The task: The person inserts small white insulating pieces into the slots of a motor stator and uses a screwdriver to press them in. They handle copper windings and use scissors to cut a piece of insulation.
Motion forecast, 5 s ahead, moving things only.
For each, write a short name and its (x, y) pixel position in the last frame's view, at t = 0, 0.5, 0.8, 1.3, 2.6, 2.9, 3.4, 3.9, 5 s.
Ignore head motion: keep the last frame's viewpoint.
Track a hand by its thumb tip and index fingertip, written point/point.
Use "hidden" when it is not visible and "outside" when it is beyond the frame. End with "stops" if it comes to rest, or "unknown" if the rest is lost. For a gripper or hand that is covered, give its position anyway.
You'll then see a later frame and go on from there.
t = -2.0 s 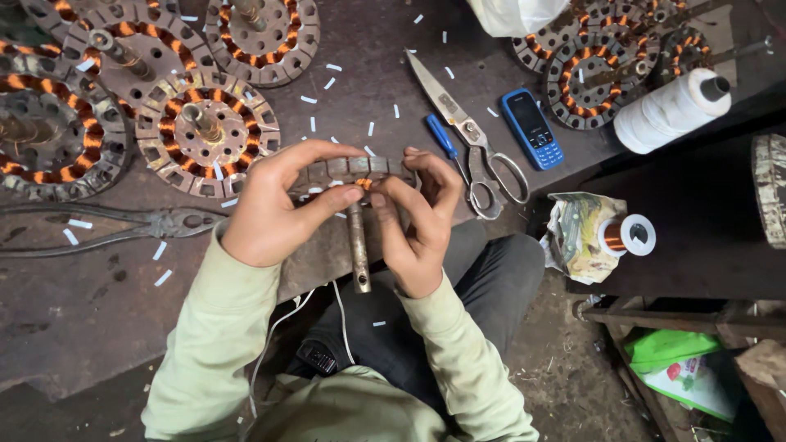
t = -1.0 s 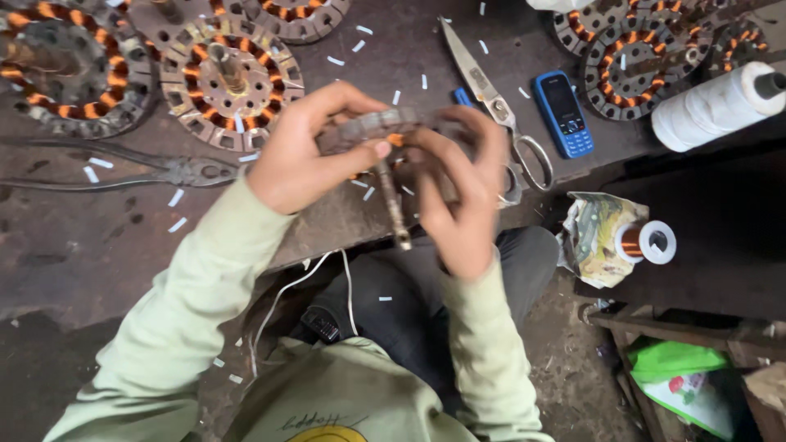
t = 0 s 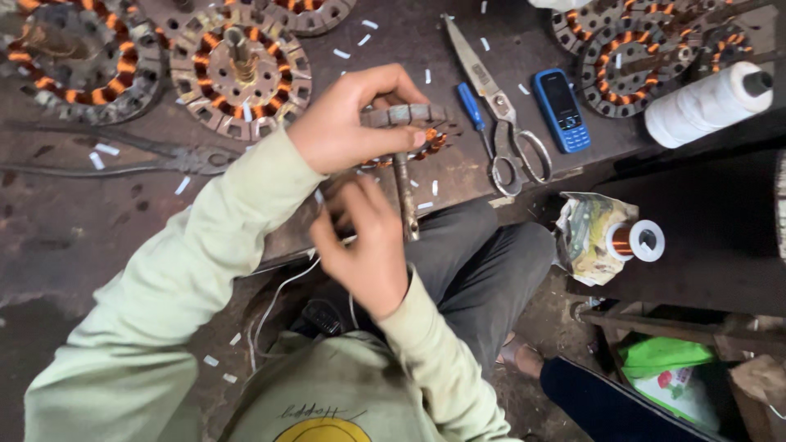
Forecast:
copper-wound motor stator with shaft: (400, 128) (406, 125) (409, 127) (409, 131) (405, 123) (407, 123) (391, 116) (379, 104) (358, 138)
small white insulating piece: (319, 196) (451, 129) (441, 133) (437, 147) (428, 124) hidden hidden hidden hidden
left hand: (419, 142)/(420, 113) (416, 145)/(420, 113) (416, 147)/(420, 113) (415, 149)/(421, 115) (416, 139)/(414, 104) (404, 148)/(422, 100) (389, 132)/(393, 93) (380, 132)/(388, 90) (367, 157)/(360, 117)
right hand: (324, 213)/(331, 207) (457, 142)/(475, 130) (453, 146)/(460, 134) (442, 151)/(453, 154) (431, 158)/(425, 123) (416, 148)/(420, 131) (437, 140)/(408, 112) (421, 146)/(405, 110) (374, 157)/(391, 115)

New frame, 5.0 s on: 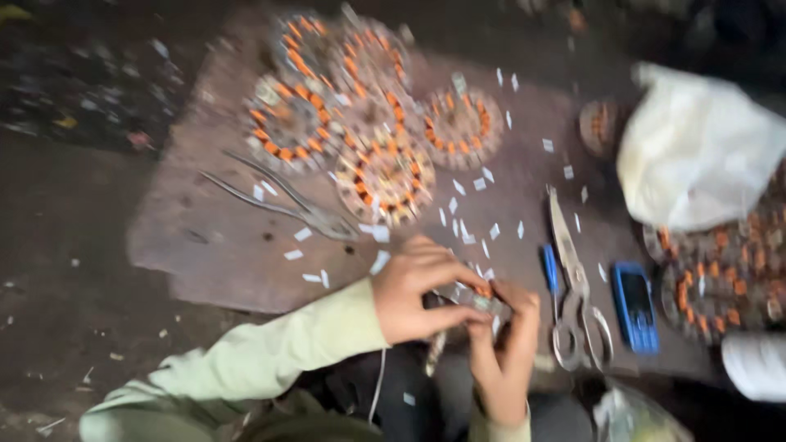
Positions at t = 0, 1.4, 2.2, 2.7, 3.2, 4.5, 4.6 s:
copper-wound motor stator with shaft: (467, 298) (490, 285) (500, 287) (498, 281) (502, 287) (500, 278) (500, 277)
left hand: (472, 319)/(479, 288) (487, 297)/(504, 269) (497, 301)/(506, 273) (494, 292)/(503, 273) (495, 298)/(503, 274) (506, 294)/(512, 269) (506, 294)/(511, 269)
right hand: (473, 316)/(497, 288) (485, 315)/(534, 282) (513, 312)/(551, 293) (514, 305)/(527, 300) (512, 310)/(523, 302) (401, 289)/(413, 270) (402, 288)/(416, 270)

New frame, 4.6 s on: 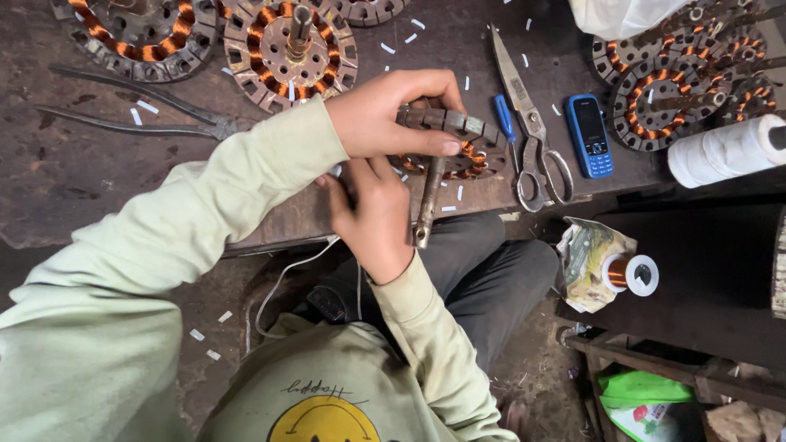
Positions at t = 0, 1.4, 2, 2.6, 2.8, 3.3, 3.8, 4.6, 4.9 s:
copper-wound motor stator with shaft: (442, 135) (455, 136) (457, 141) (458, 142) (455, 139) (453, 139) (458, 140) (450, 137) (449, 138)
small white insulating piece: hidden hidden hidden (511, 167) (499, 160) (479, 162) (482, 153) (474, 148) (474, 146)
left hand: (452, 154)/(455, 121) (460, 155)/(464, 122) (462, 157)/(477, 123) (463, 160)/(474, 125) (458, 160)/(471, 125) (456, 159)/(472, 125) (463, 159)/(472, 126) (462, 158)/(461, 124) (457, 158)/(465, 122)
right hand: (327, 178)/(338, 151) (365, 187)/(360, 160) (368, 189)/(362, 157) (498, 192)/(510, 176) (503, 172)/(518, 163) (490, 184)/(493, 173) (489, 174)/(489, 166) (486, 177)/(476, 148) (481, 173)/(473, 147)

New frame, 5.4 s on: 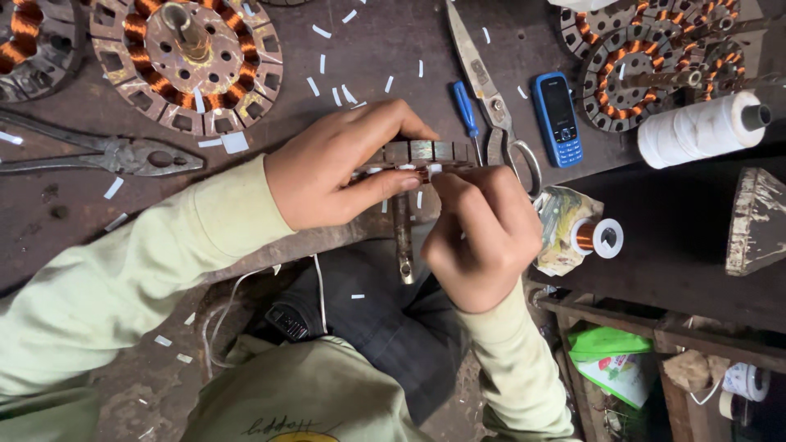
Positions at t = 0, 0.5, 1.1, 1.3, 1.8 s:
copper-wound motor stator with shaft: (405, 160) (413, 155) (414, 163) (415, 164) (397, 206)
left hand: (415, 182)/(421, 138) (413, 182)/(424, 138) (415, 189)/(428, 146) (414, 191)/(424, 148) (408, 234)/(402, 183)
right hand: (459, 201)/(443, 173) (456, 202)/(442, 177) (451, 213)/(441, 181) (452, 206)/(450, 178) (403, 244)/(436, 177)

